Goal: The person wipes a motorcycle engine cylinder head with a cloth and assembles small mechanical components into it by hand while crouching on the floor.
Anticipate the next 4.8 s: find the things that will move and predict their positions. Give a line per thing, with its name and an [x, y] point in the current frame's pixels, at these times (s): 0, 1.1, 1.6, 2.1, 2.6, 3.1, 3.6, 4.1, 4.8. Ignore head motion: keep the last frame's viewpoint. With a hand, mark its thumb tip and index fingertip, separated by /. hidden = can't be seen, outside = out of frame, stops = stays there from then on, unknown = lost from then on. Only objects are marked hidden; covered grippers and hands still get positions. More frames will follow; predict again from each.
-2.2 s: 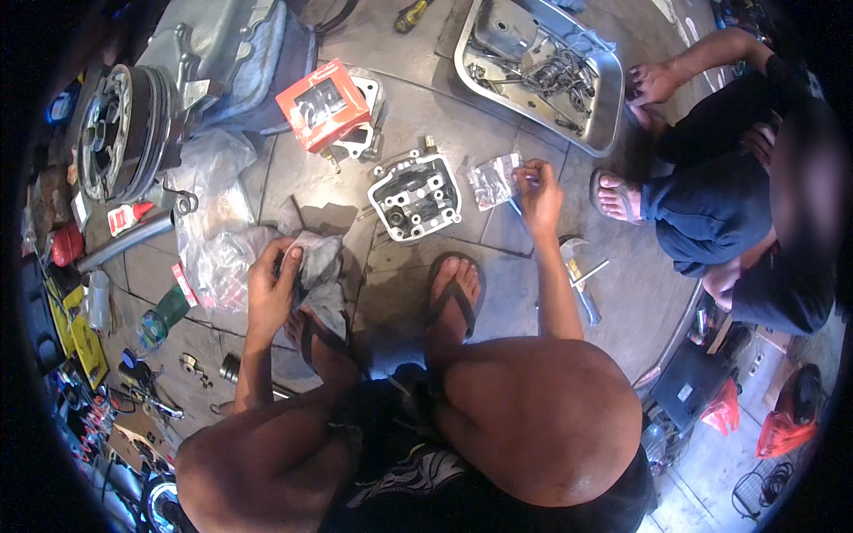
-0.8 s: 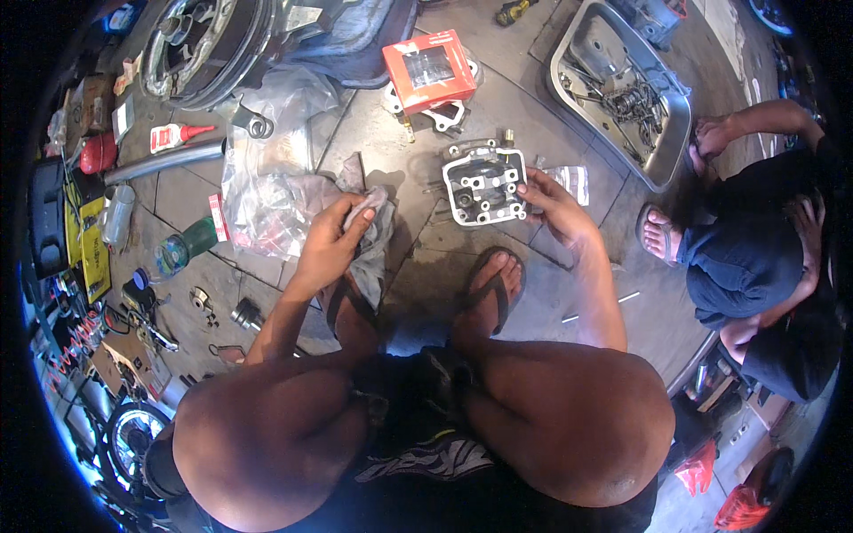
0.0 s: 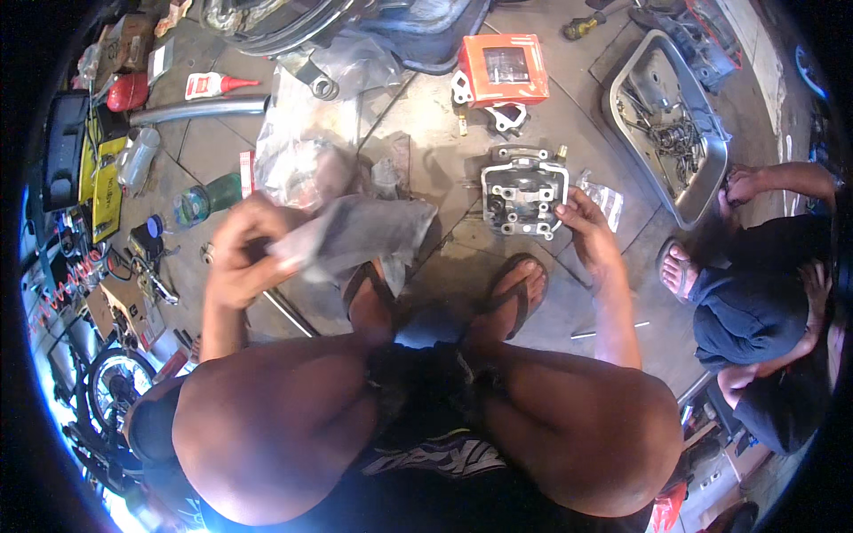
metal engine cylinder head: [524, 197] [533, 224] [594, 268] [540, 274] [527, 258] [488, 265] [455, 193] [450, 199] [461, 196]
pinkish-grey cloth rag: [360, 233] [187, 241] [422, 180] [440, 183] [450, 185] [437, 146] stops
left hand: [295, 265]/[281, 234] [150, 265]/[144, 237] [492, 222]/[500, 197] [416, 224]/[431, 205] [434, 156]/[430, 145] [440, 202]/[446, 179] [416, 154]/[442, 163] [409, 156]/[440, 163] [419, 155]/[450, 161]
right hand: [557, 208]/[555, 190] [570, 248]/[557, 220] [594, 299]/[600, 271] [572, 299]/[556, 261] [567, 284]/[551, 244] [529, 290]/[519, 251] [496, 208]/[493, 187] [489, 216]/[497, 186] [496, 214]/[503, 163]

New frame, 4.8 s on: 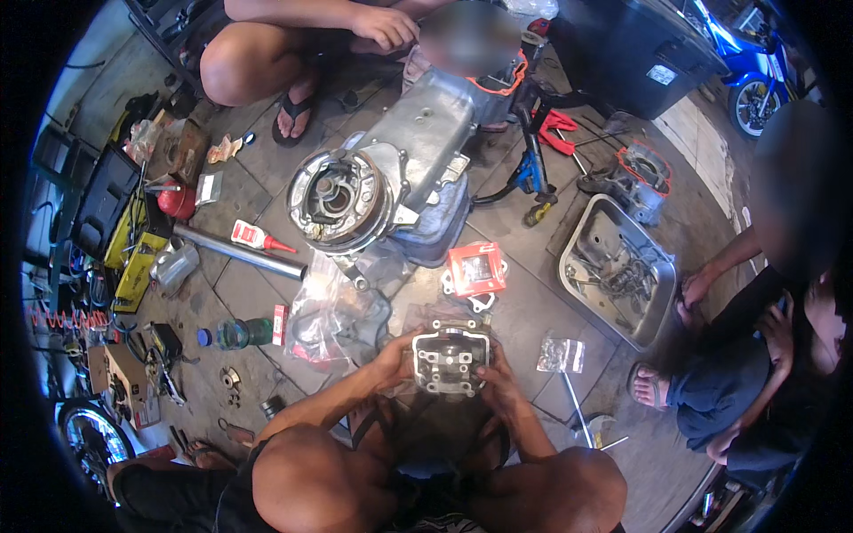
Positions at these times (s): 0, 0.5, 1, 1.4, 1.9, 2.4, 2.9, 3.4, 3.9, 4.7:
left hand: [417, 329]/[441, 333] [408, 329]/[419, 326] [450, 398]/[456, 367] [434, 387]/[450, 368] [427, 384]/[450, 374] [425, 387]/[446, 375] [424, 388]/[445, 374] [412, 383]/[439, 370] [421, 386]/[438, 370] [416, 387]/[443, 375]
right hand: [475, 371]/[481, 333] [462, 372]/[480, 336] [458, 370]/[479, 339] [455, 373]/[477, 338] [468, 365]/[475, 342] [578, 315]/[579, 305] [579, 354]/[578, 348] [544, 470]/[546, 467] [556, 474]/[556, 460] [602, 336]/[607, 330]

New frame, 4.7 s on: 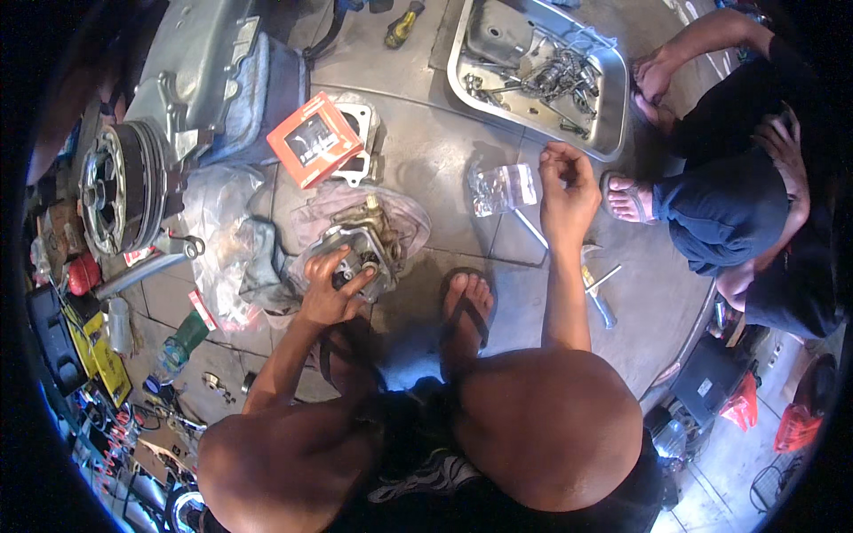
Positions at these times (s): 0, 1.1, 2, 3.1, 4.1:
small metal socket: hidden hidden [526, 129] [413, 234] [412, 232]
left hand: [352, 293]/[368, 271] [357, 300]/[365, 277] [356, 297]/[367, 272] [354, 295]/[365, 269] [354, 283]/[356, 255]
right hand: [546, 157]/[550, 148] [511, 83]/[520, 76] [501, 129]/[504, 110] [410, 249]/[408, 240] [408, 233]/[405, 218]

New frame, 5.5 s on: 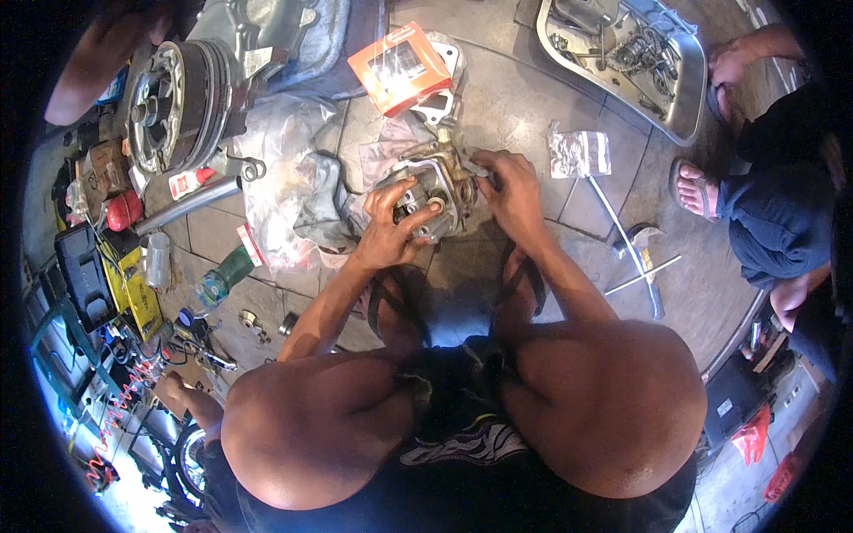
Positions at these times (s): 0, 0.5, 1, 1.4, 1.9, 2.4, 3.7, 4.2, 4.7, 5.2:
left hand: [422, 238]/[430, 209] [418, 238]/[427, 209] [424, 235]/[427, 205] [422, 241]/[434, 210] [439, 231]/[452, 197] [444, 229]/[464, 194] [463, 229]/[475, 193] [469, 210]/[468, 173] [472, 203]/[474, 182] [478, 204]/[468, 180]
right hand: [485, 179]/[482, 158] [479, 190]/[476, 184] [465, 191]/[459, 189] [469, 185]/[459, 180] [466, 173]/[455, 172] [471, 167]/[459, 173] [607, 158]/[609, 154] [589, 169]/[590, 160] [496, 197]/[492, 191] [491, 193]/[489, 184]

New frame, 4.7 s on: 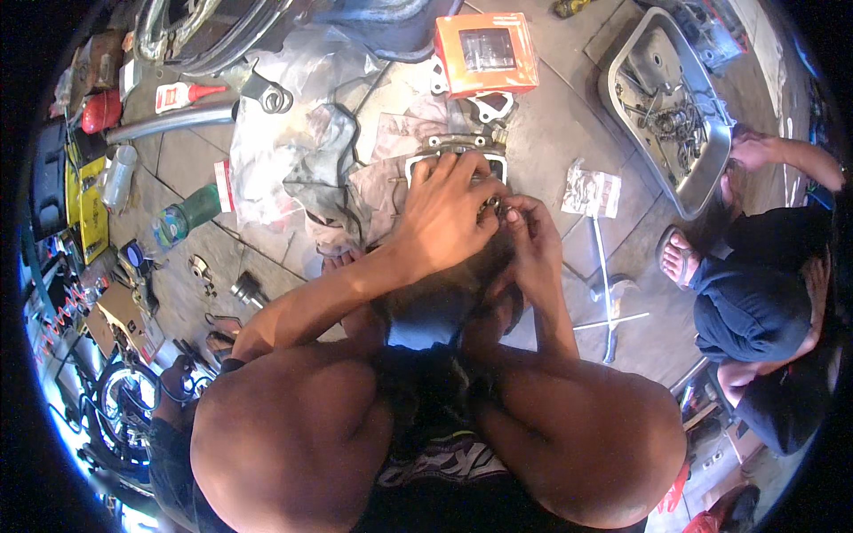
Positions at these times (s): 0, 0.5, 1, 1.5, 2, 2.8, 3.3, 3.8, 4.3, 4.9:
metal engine cylinder head: [458, 179] [459, 180] [454, 182] [458, 184] [461, 183] [461, 184] [462, 183] [460, 183] [458, 182] [430, 196]
left hand: [492, 214]/[500, 193] [496, 216]/[494, 189] [481, 212]/[493, 176] [486, 213]/[500, 176] [485, 212]/[502, 177] [484, 205]/[482, 169] [483, 209]/[482, 171] [482, 205]/[478, 170] [489, 207]/[482, 178] [418, 218]/[406, 186]
right hand: [510, 214]/[506, 206] [509, 209]/[511, 199] [503, 207]/[511, 197] [510, 202]/[524, 183] [503, 200]/[520, 174] [494, 202]/[508, 184] [493, 205]/[497, 176] [491, 208]/[500, 188] [504, 199]/[503, 185] [511, 197]/[505, 185]

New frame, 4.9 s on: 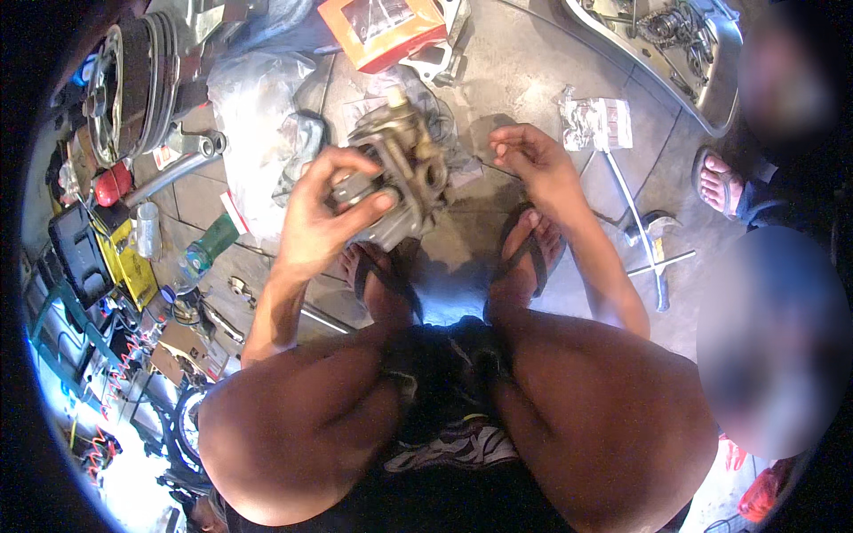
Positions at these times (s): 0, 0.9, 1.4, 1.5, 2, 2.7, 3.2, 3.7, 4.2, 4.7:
metal engine cylinder head: [395, 171] [389, 182] [359, 173] [360, 170] [349, 182] [349, 178] [338, 184] [337, 184] [363, 177] [365, 175]
pinkish-grey cloth rag: [413, 107] [413, 107] [410, 125] [413, 121] [423, 130] [412, 133] [422, 132] [410, 131] [425, 115] [425, 115]
small metal socket: hidden hidden hidden hidden [505, 137] [462, 153] [514, 126] [487, 143] [461, 159] hidden
left hand: [385, 196]/[370, 168] [389, 207]/[374, 180] [353, 197]/[338, 176] [353, 195]/[338, 173] [344, 210]/[328, 185] [346, 208]/[328, 186] [337, 209]/[320, 188] [336, 211]/[320, 189] [372, 202]/[354, 174] [364, 200]/[346, 178]
right hand: [500, 149]/[493, 138] [452, 182]/[432, 183] [446, 163]/[447, 148] [452, 159]/[448, 143] [501, 131]/[496, 117] [460, 157]/[450, 135] [508, 130]/[511, 116] [458, 172]/[443, 158] [456, 162]/[452, 143] [464, 147]/[473, 127]

